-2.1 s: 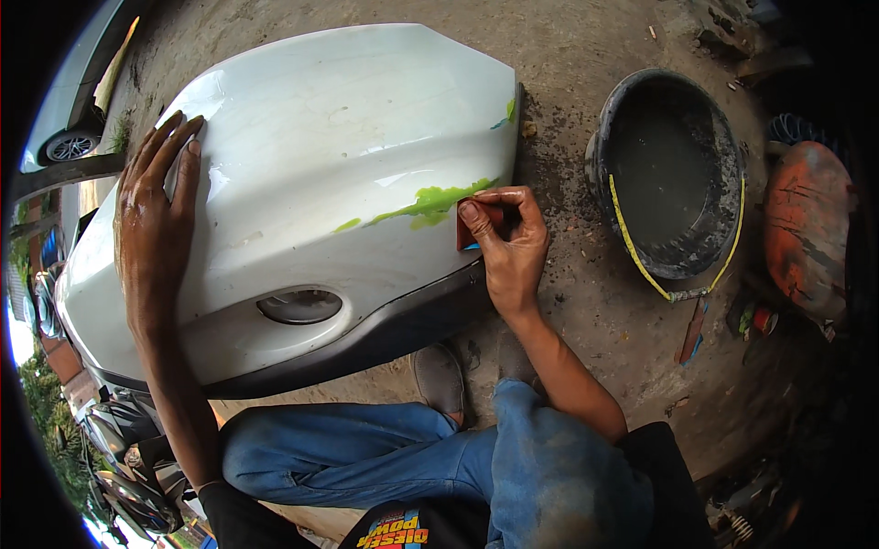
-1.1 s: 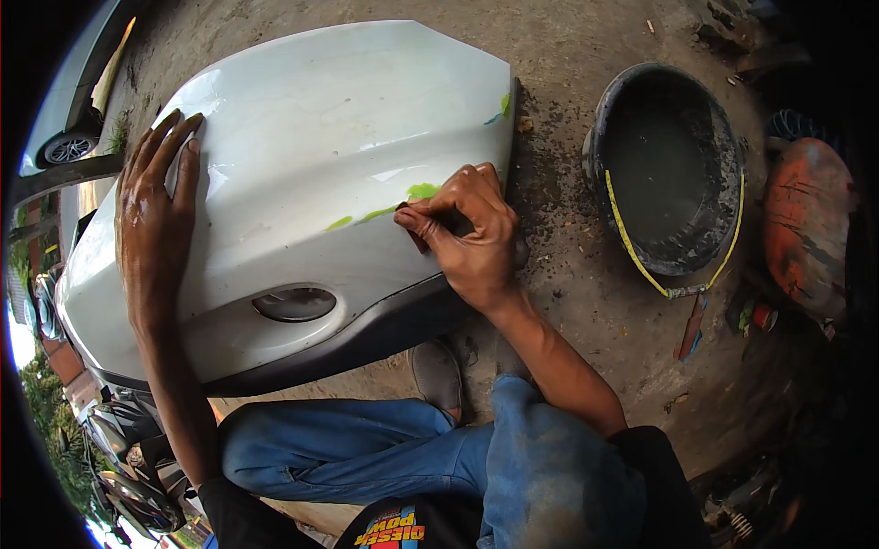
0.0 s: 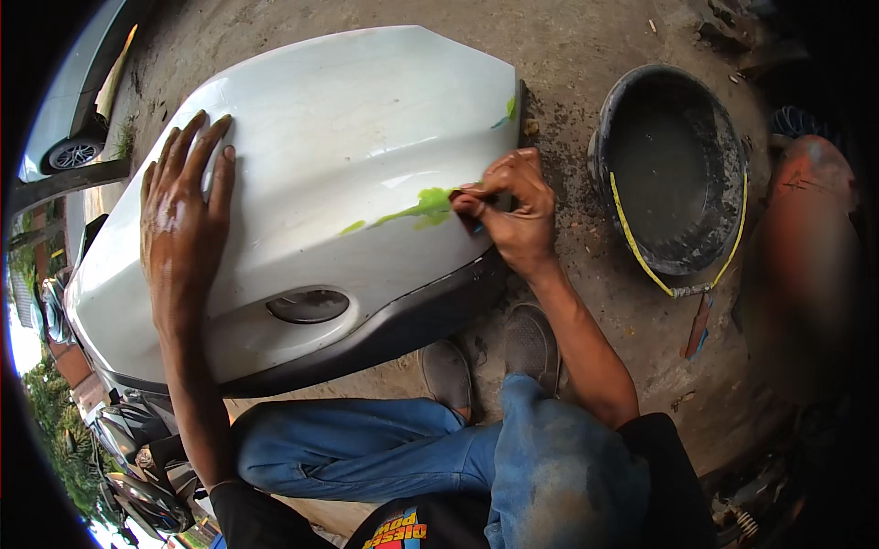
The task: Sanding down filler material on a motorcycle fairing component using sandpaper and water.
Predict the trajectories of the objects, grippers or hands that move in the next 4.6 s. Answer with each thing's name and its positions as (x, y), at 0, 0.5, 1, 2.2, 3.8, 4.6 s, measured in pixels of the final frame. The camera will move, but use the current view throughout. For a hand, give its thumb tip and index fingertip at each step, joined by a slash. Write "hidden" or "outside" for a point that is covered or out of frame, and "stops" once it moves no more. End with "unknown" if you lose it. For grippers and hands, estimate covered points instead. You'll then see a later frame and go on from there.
red sandpaper wrapped on a blue block: (468, 211) (401, 223) (469, 203) (457, 200) (418, 222) (448, 210)
left hand: (226, 152)/(218, 119) (239, 151)/(234, 112) (259, 152)/(255, 114) (278, 149)/(279, 113) (212, 148)/(196, 111) (168, 173)/(163, 137)
right hand: (441, 207)/(457, 199) (402, 232)/(418, 212) (443, 216)/(450, 202) (446, 203)/(456, 191) (417, 227)/(426, 212) (442, 214)/(452, 203)

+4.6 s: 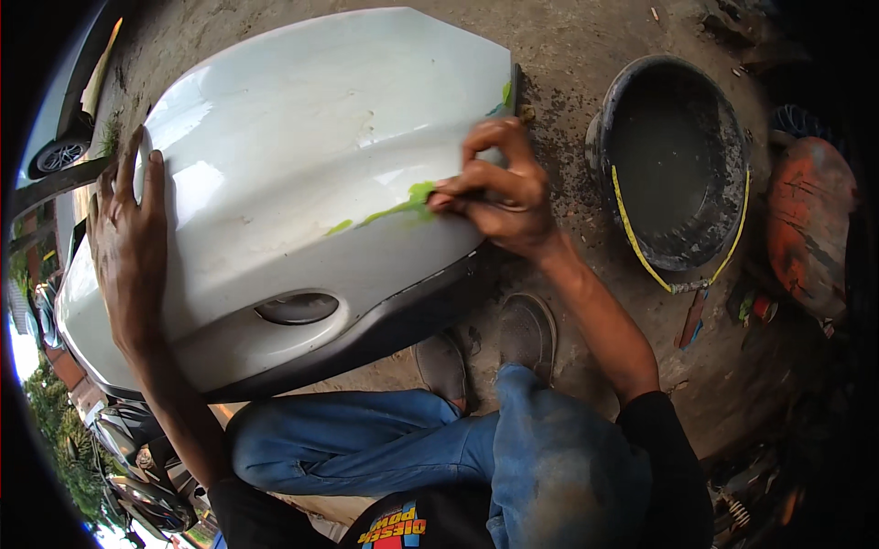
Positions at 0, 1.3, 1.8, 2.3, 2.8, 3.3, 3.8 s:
red sandpaper wrapped on a blue block: (444, 203) (420, 226) (454, 207) (403, 229) (466, 202) (412, 225) (459, 199)
left hand: (152, 171)/(146, 134) (151, 183)/(168, 133) (153, 173)/(168, 123) (157, 178)/(169, 130) (169, 165)/(167, 119) (183, 151)/(175, 109) (204, 123)/(190, 91)
right hand: (437, 207)/(448, 195) (424, 231)/(421, 226) (435, 228)/(435, 214) (412, 240)/(407, 229) (441, 225)/(443, 213) (415, 232)/(417, 222) (439, 215)/(461, 197)

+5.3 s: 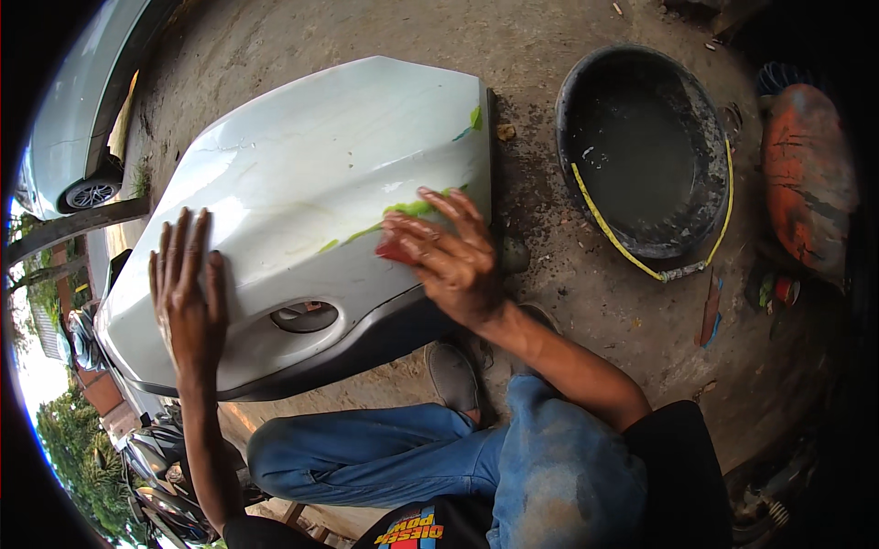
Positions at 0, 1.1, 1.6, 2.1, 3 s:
red sandpaper wrapped on a blue block: (396, 247) (447, 221) (392, 247) (450, 210) (403, 231)
left hand: (210, 255)/(205, 213) (193, 220)/(180, 194) (189, 224)/(177, 197) (232, 198)/(229, 169) (271, 195)/(268, 161)
right hand: (415, 250)/(393, 227) (449, 227)/(435, 200) (419, 246)/(394, 226) (456, 216)/(425, 199) (417, 232)/(391, 213)

